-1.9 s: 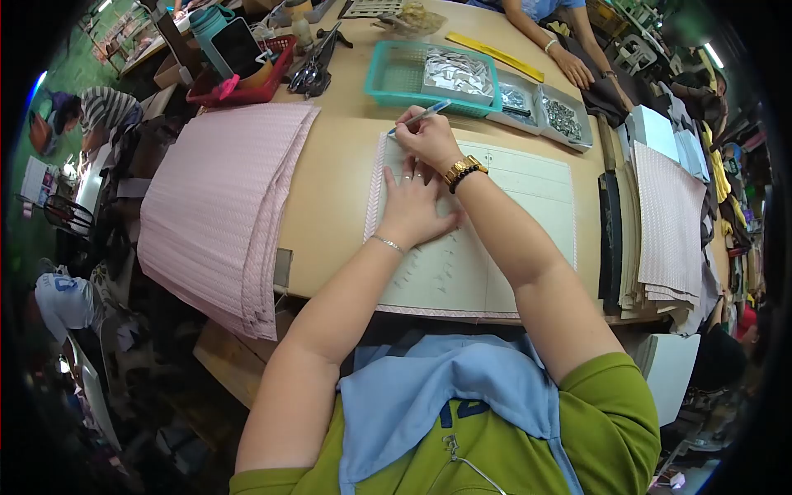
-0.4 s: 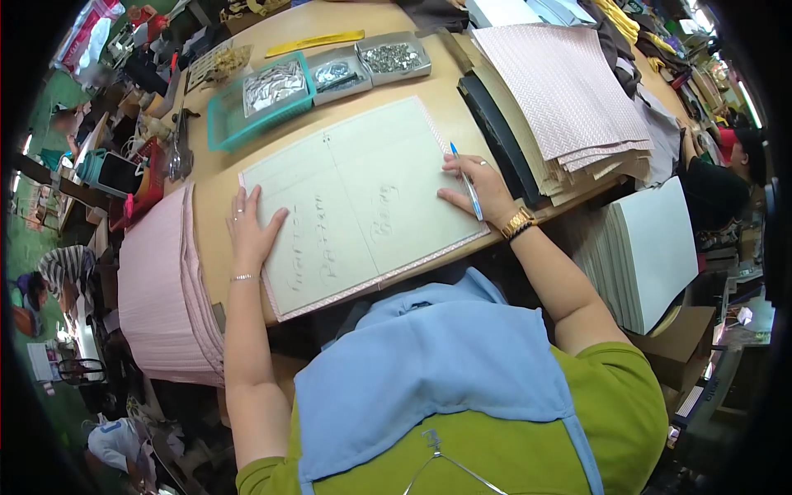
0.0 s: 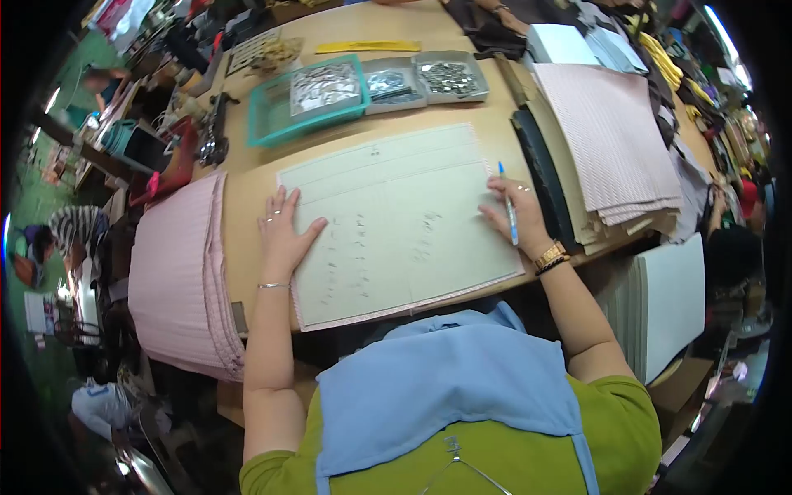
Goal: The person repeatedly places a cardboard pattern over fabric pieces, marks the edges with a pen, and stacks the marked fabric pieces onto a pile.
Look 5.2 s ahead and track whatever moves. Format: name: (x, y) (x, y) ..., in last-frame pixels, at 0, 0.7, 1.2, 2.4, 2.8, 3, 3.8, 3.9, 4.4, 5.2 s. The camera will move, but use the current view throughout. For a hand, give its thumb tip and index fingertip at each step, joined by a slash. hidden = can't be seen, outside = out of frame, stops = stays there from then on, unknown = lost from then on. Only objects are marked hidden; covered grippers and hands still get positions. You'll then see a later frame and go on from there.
blue and clear ballpoint pen: (509, 204) (487, 169) (488, 165) (486, 162) (485, 163) (485, 163) (485, 164) (484, 163) (367, 131) (293, 150)
left hand: (322, 223)/(295, 191) (321, 216)/(295, 184) (318, 220)/(296, 189) (319, 220)/(296, 192) (319, 221)/(297, 192) (317, 221)/(295, 192) (322, 215)/(313, 183) (332, 217)/(324, 187) (358, 221)/(328, 185) (358, 222)/(319, 182)
right hand: (483, 209)/(492, 185) (463, 177)/(474, 155) (465, 173)/(472, 152) (462, 172)/(468, 148) (463, 175)/(469, 148) (462, 175)/(467, 148) (461, 174)/(470, 149) (461, 175)/(469, 149) (349, 138)/(345, 133) (279, 169)/(284, 165)

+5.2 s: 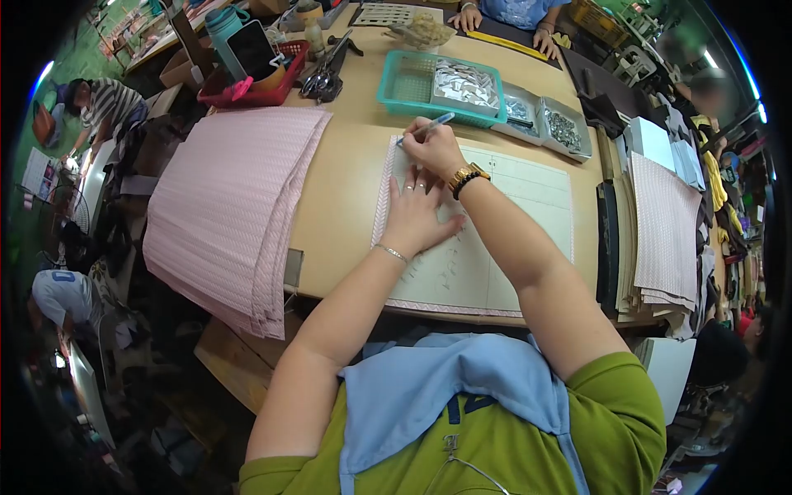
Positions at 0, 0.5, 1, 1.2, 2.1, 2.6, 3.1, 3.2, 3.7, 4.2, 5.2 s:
blue and clear ballpoint pen: (426, 127) (521, 148) (596, 178) (596, 179) (545, 156) (520, 152) (524, 145) (523, 146) (523, 151) (418, 298) (595, 308)
left hand: (462, 221)/(438, 169) (459, 221)/(443, 175) (556, 233)/(561, 189) (555, 238)/(559, 190) (483, 208)/(472, 161) (459, 224)/(447, 173) stops
right hand: (405, 138)/(408, 136) (499, 144)/(496, 141) (581, 174)/(579, 176) (580, 175)/(580, 177) (528, 157)/(526, 156) (502, 158)/(502, 159) (505, 152)/(505, 157) (505, 152)/(505, 157) (507, 154)/(507, 156) (402, 306)/(399, 300) (570, 309)/(570, 303)

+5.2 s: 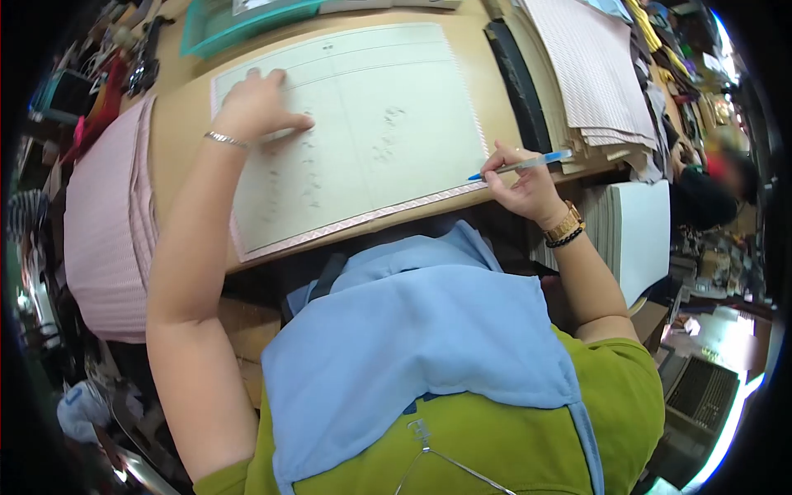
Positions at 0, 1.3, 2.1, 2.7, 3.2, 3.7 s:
blue and clear ballpoint pen: (520, 166) (476, 145) (457, 113) (652, 77) (609, 84) (618, 67)
pale cardboard pattern with handwriting: (349, 136) (338, 120) (115, 178) (89, 199) (89, 199) (107, 203)
pink patterned fabric sheet: (364, 218) (364, 218) (344, 129) (600, 57) (600, 54) (594, 41)
left hand: (305, 126)/(277, 79) (256, 166)/(225, 139) (78, 308)/(74, 295) unknown
right hand: (486, 176)/(482, 169) (460, 148)/(465, 129) (454, 117)/(454, 109) (643, 67)/(654, 71) (598, 69)/(613, 72) (608, 54)/(615, 52)

